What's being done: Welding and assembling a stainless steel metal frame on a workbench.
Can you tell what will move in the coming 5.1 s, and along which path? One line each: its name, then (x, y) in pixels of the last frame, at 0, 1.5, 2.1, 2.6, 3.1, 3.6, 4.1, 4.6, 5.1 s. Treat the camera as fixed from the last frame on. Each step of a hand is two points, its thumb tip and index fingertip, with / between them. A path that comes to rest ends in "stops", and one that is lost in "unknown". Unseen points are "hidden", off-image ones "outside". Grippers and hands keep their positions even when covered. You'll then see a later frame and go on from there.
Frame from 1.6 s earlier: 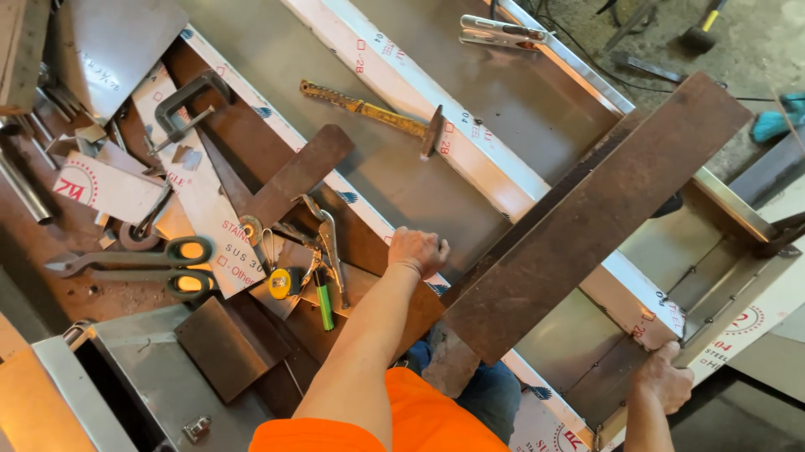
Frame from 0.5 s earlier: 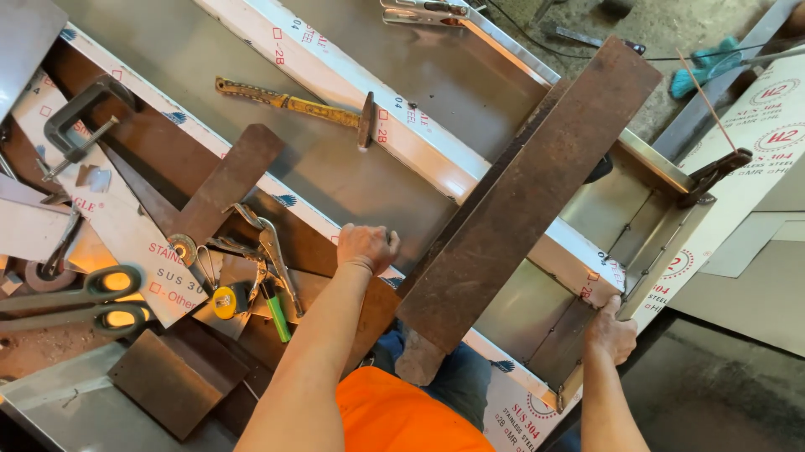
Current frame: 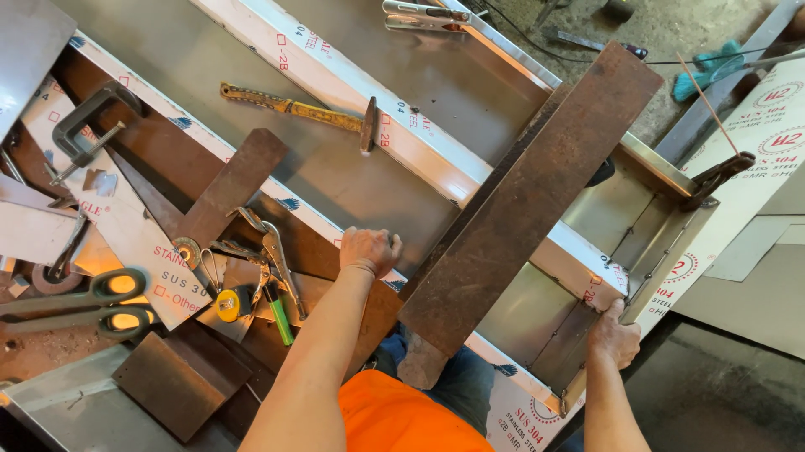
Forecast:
yellow-handled hammer: (314, 113) (314, 113) (314, 113) (314, 113) (314, 113) (314, 113) (314, 113) (314, 113) (328, 88)
left hand: (396, 236)/(384, 249) (396, 236)/(384, 250) (396, 236)/(384, 251) (396, 235)/(384, 249) (395, 235)/(384, 251) (395, 234)/(381, 246) (402, 220)/(388, 209) (387, 148)/(370, 124) (362, 96)/(361, 89)
right hand: (618, 299)/(623, 328) (618, 300)/(622, 328) (618, 300)/(622, 328) (618, 300)/(622, 328) (617, 298)/(621, 326) (616, 297)/(620, 322) (613, 293)/(619, 318) (611, 303)/(617, 333) (611, 313)/(614, 343)

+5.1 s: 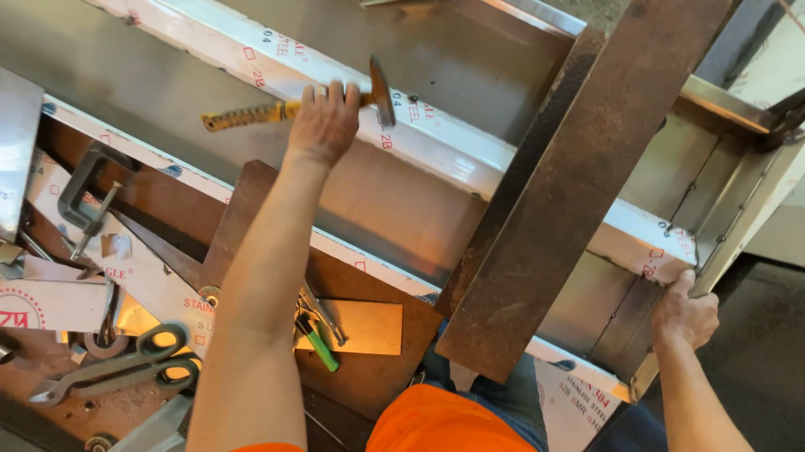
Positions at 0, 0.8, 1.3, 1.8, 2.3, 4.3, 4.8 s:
yellow-handled hammer: (312, 107) (360, 132) (353, 150) (342, 196) (347, 202) stops
left hand: (351, 104)/(347, 95) (409, 105)/(389, 100) (395, 117)/(380, 121) (381, 149)/(372, 147) (384, 153)/(370, 151) (379, 153)/(366, 152) (377, 152)/(364, 147)

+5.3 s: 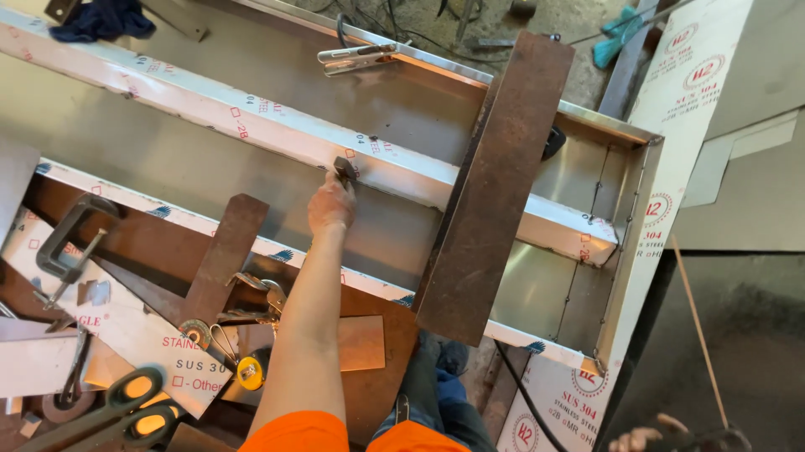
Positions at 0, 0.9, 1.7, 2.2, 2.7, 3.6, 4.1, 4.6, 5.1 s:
yellow-handled hammer: (324, 220) (323, 219) (325, 215) (314, 201) (308, 201) stops
black electrode holder with welding rod: (698, 441) (645, 397) (687, 398) (723, 399) (718, 273) (718, 205) (727, 204) (739, 200) (748, 197)
left hand: (348, 180)/(336, 177) (346, 177)/(335, 180) (356, 182)/(344, 173) (347, 175)/(325, 167) (335, 173)/(315, 173) (326, 176)/(307, 173) stops
right hand: (658, 442)/(650, 422) (597, 386)/(617, 385) unknown

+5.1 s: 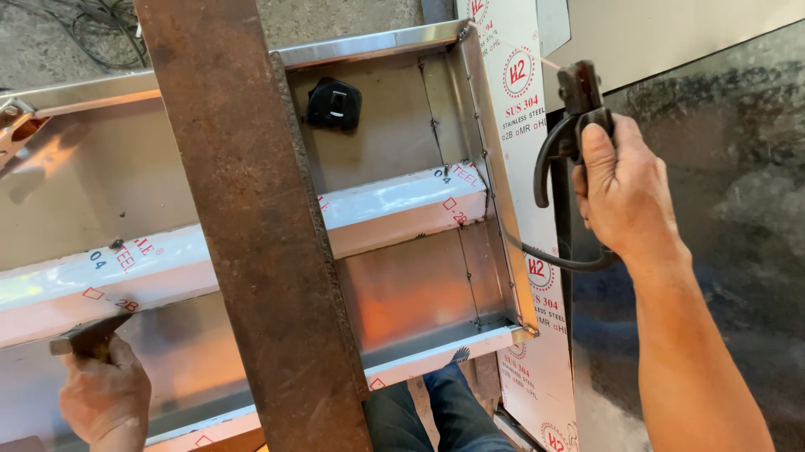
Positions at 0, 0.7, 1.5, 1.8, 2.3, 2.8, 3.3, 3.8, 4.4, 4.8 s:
yellow-handled hammer: (106, 392) (105, 395) (111, 393) (110, 396) (115, 394) (135, 398) (138, 393) (142, 396) (133, 425) (133, 425)
black electrode holder with welding rod: (591, 124) (585, 121) (585, 117) (577, 119) (589, 114) (611, 128) (645, 166) (597, 259) (594, 282) (643, 296)
left hand: (111, 343)/(89, 356) (116, 343)/(90, 356) (119, 342)/(93, 355) (122, 340)/(94, 353) (125, 340)/(95, 357) (145, 348)/(112, 354) (153, 331)/(124, 337) (155, 382)/(115, 391) (530, 239)/(541, 229) (445, 171)/(459, 155)
right hand: (583, 126)/(579, 133) (587, 119)/(587, 149) (588, 114)/(590, 149) (582, 117)/(583, 149) (594, 109)/(594, 149) (606, 120)/(605, 146) (671, 160)/(632, 171) (553, 324)/(598, 232) (568, 330)/(603, 269) (607, 343)/(622, 275)

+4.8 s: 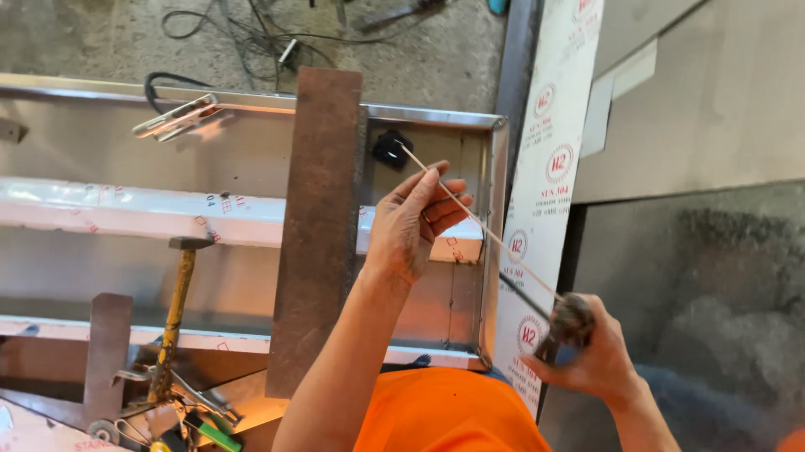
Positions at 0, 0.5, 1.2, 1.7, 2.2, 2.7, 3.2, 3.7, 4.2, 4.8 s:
black electrode holder with welding rod: (569, 329) (589, 294) (572, 203) (561, 197) (561, 196) (560, 198) (558, 199) (555, 205) (555, 208) (550, 218)
left hand: (432, 178)/(449, 173) (498, 192)/(507, 175) (344, 220)/(319, 197) stops
right hand: (529, 359)/(557, 308) (641, 320)/(568, 291) (526, 233)/(587, 218) (516, 225)/(576, 210) (517, 222)/(574, 208) (515, 224)/(570, 210) (513, 228)/(567, 215) (511, 230)/(563, 222) (512, 233)/(562, 222) (537, 234)/(561, 228)

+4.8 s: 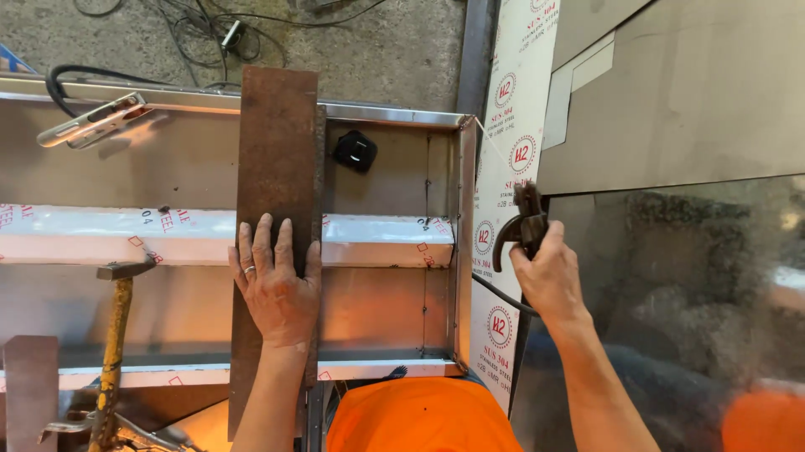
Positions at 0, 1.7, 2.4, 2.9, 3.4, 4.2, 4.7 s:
yellow-handled hammer: (116, 339) (71, 359) (89, 354) (98, 326) (105, 319) stops
black electrode holder with welding rod: (531, 229) outside outside outside (206, 435) (200, 416) (204, 413)
left hand: (315, 245)/(286, 222) (142, 279)/(126, 271) (134, 284)/(124, 281) (155, 265)/(145, 255) (163, 270)/(151, 258) (153, 270)/(151, 265) (157, 273)/(151, 266)
right hand: (517, 245)/(541, 238) outside/(475, 441) unknown

